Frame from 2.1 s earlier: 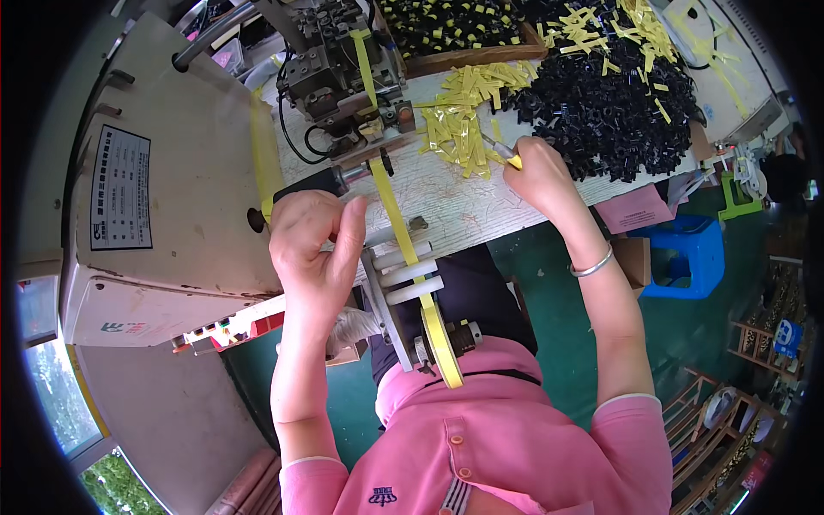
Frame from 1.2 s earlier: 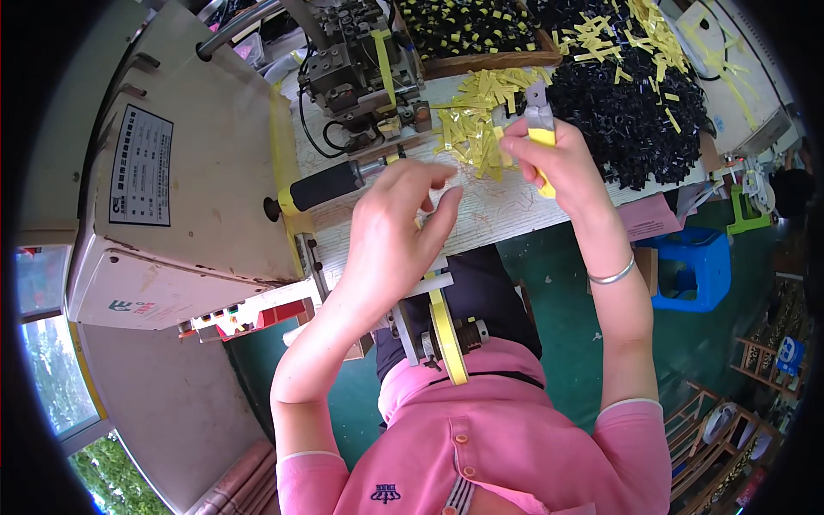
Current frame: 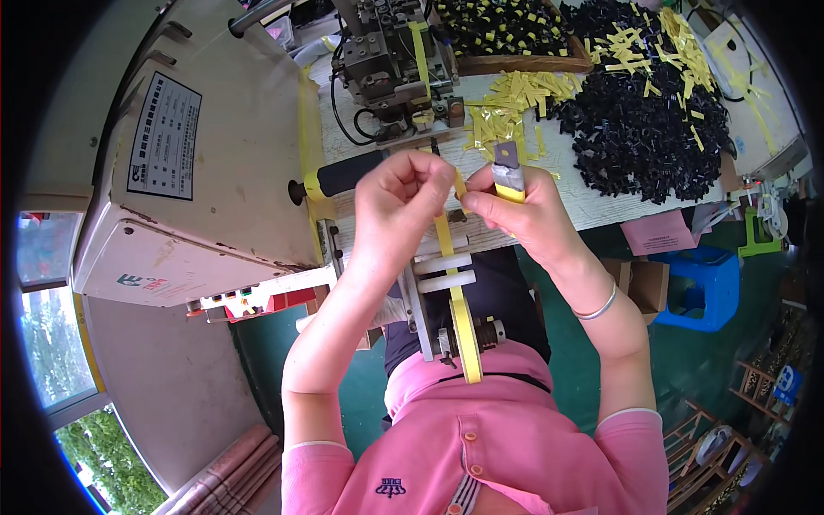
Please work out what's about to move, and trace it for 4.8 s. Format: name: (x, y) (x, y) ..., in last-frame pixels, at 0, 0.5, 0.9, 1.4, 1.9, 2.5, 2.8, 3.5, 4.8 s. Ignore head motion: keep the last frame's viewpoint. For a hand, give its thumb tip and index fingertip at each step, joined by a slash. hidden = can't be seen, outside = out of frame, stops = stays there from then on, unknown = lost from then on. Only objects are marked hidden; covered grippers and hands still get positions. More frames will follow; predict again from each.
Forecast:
yellow utility knife: (510, 189) (483, 184) (469, 178) (474, 181) (496, 164) (483, 169) (493, 169) (490, 186) (497, 208)
short yellow tape strip: (460, 188) (447, 183) (443, 185) hidden hidden hidden hidden hidden hidden
left hand: (446, 170)/(446, 174) (406, 172)/(422, 147) (405, 168)/(420, 148) (421, 161)/(422, 148) (428, 159)/(425, 148) (426, 160)/(422, 153) (427, 159)/(421, 153) (427, 171)/(425, 164) (382, 165)/(368, 187)
right hand: (466, 200)/(466, 201) (451, 194)/(451, 195) (438, 182)/(433, 181) (441, 186)/(436, 183) (455, 158)/(453, 161) (449, 159)/(454, 164) (458, 161)/(464, 167) (469, 189)/(467, 189) (483, 189)/(476, 206)

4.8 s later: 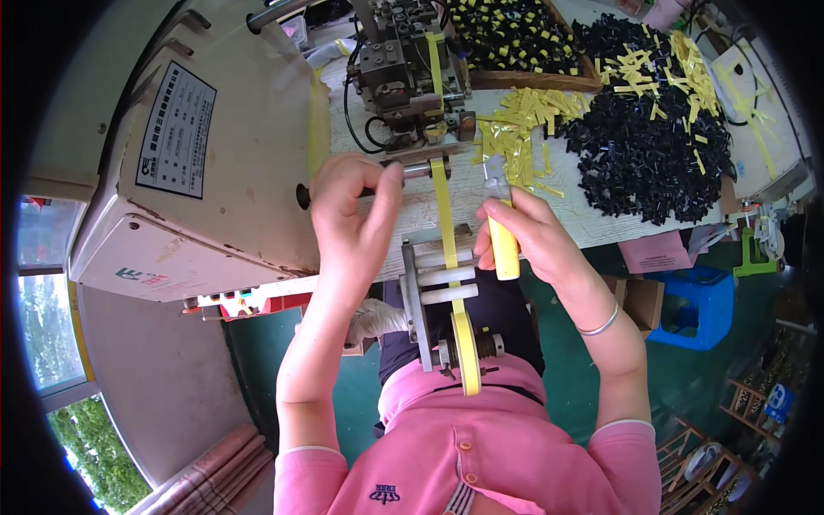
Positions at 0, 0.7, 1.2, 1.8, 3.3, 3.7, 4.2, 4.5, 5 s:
yellow utility knife: (501, 219) (474, 177) (515, 178) (508, 185) (598, 109) (521, 157) (496, 161) (496, 160) (486, 156)
small black plastic bobbin: hidden hidden hidden hidden hidden (464, 157) (455, 163) (454, 159) (440, 162)
left hand: (392, 171)/(376, 192) (438, 195)/(436, 153) (434, 166)/(432, 150) (431, 179)/(428, 158) (419, 181)/(411, 163) (463, 180)/(447, 154) (446, 182)/(446, 155) (446, 171)/(446, 148) (435, 182)/(429, 152)
right hand: (488, 200)/(480, 217) (493, 199)/(484, 181) (524, 184)/(526, 178) (471, 187)/(470, 154) (567, 115)/(573, 112) (477, 149)/(473, 149) (459, 173)/(460, 165) (462, 168)/(459, 166) (449, 161)/(448, 163)

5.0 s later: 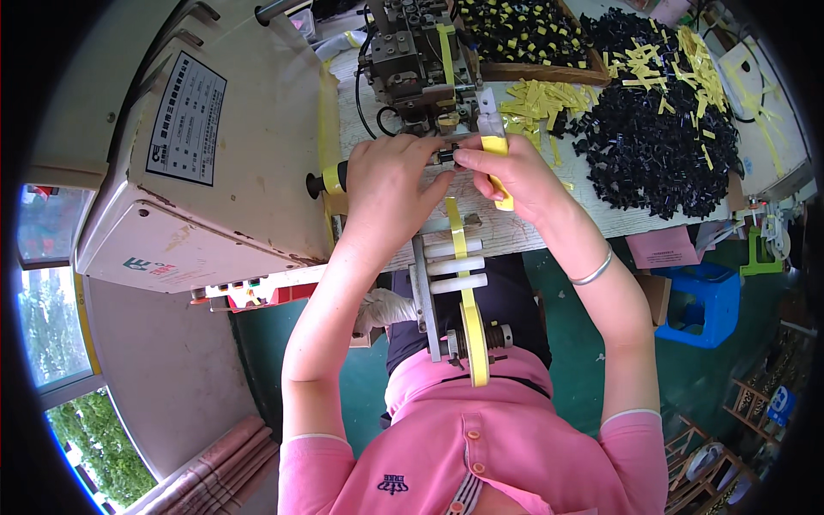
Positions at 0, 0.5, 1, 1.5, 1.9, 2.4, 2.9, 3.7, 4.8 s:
yellow utility knife: (494, 148) (480, 75) (497, 46) (492, 46) (520, 122) (510, 144) (507, 170) (483, 139) (500, 151)
left hand: (444, 174)/(438, 144) (447, 166)/(442, 153) stops
right hand: (457, 153)/(456, 156) (458, 84)/(476, 89) (457, 37)/(447, 36) (451, 43)/(448, 53) (480, 115)/(476, 124) (475, 148)/(477, 156) (467, 174)/(464, 184) (452, 135)/(459, 133) (474, 147)/(485, 149)

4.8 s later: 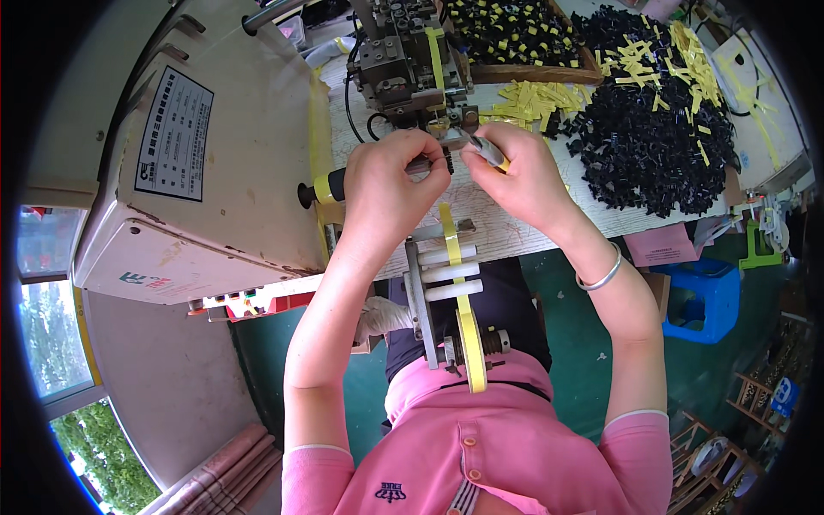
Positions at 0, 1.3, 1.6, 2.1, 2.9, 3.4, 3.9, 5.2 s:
yellow utility knife: (492, 154) (493, 148) (482, 193) (490, 188) (528, 181) (494, 192) (491, 193) (462, 123)
long yellow tape from a roll: (449, 230) (449, 230) (449, 230) (449, 230) (449, 230) (451, 226) (462, 220) (450, 219)
left hand: (436, 164)/(430, 157) (441, 157)/(429, 154) (438, 157)/(429, 155) (437, 157)/(427, 155) (428, 220)/(417, 229) (447, 211)/(445, 212) (434, 148)/(428, 144) (432, 193)/(430, 186)
right hand: (466, 151)/(477, 153) (476, 153)/(481, 148) (468, 168)/(464, 191) (464, 160)/(470, 188) (492, 176)/(496, 192) (458, 196)/(455, 180) (474, 185)/(474, 179) (434, 147)/(435, 151)

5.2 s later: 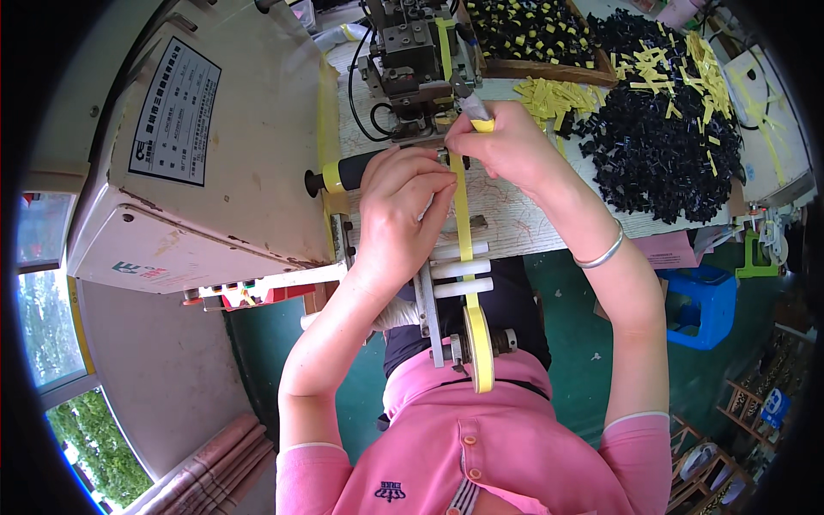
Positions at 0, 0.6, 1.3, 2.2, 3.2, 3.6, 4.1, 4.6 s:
yellow utility knife: (479, 118) (482, 152) (494, 161) (519, 144) (511, 163) (514, 160) (518, 165) (494, 206)
left hand: (446, 189)/(445, 181) (444, 183)/(441, 176) (446, 163)/(442, 155) (449, 159)/(446, 154) (450, 168)/(452, 158) (449, 168)/(448, 158) (456, 166)/(453, 161) (448, 159)/(445, 159)
right hand: (449, 141)/(449, 146) (458, 153)/(456, 143) (457, 159)/(461, 149) (478, 139)/(480, 146) (482, 156)/(488, 160) (483, 155)/(488, 162) (504, 169)/(509, 160) (481, 183)/(476, 208)

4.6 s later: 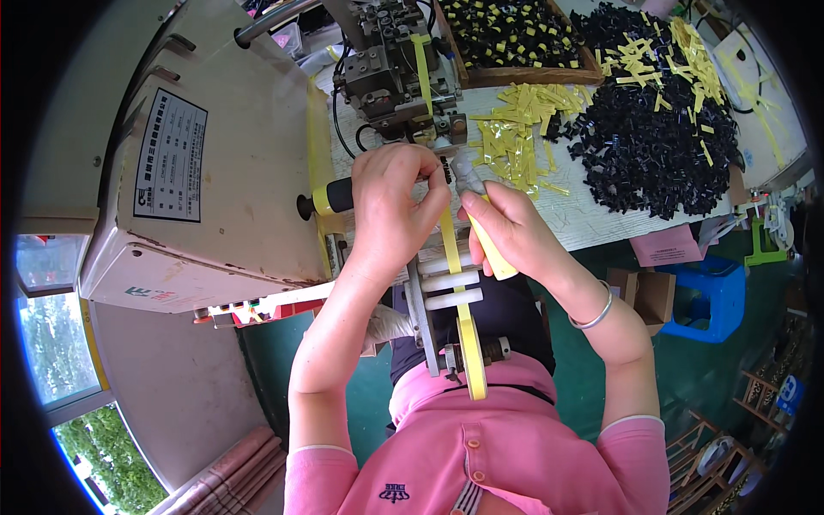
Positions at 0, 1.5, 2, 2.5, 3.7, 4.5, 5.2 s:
yellow utility knife: (480, 216) (467, 210) (559, 191) (565, 192) (571, 187) (531, 193) (494, 193)
left hand: (432, 173)/(427, 174) (431, 177)/(427, 169) (417, 201)/(404, 214) (440, 217)/(425, 222) (469, 236)/(455, 242) (465, 202)/(462, 205) (424, 186)/(434, 164)
right hand: (464, 195)/(464, 219) (463, 171)/(445, 194) (557, 195)/(564, 194) (560, 200)/(571, 198) (573, 198)/(578, 191) (486, 214)/(478, 208) (464, 202)/(465, 201)

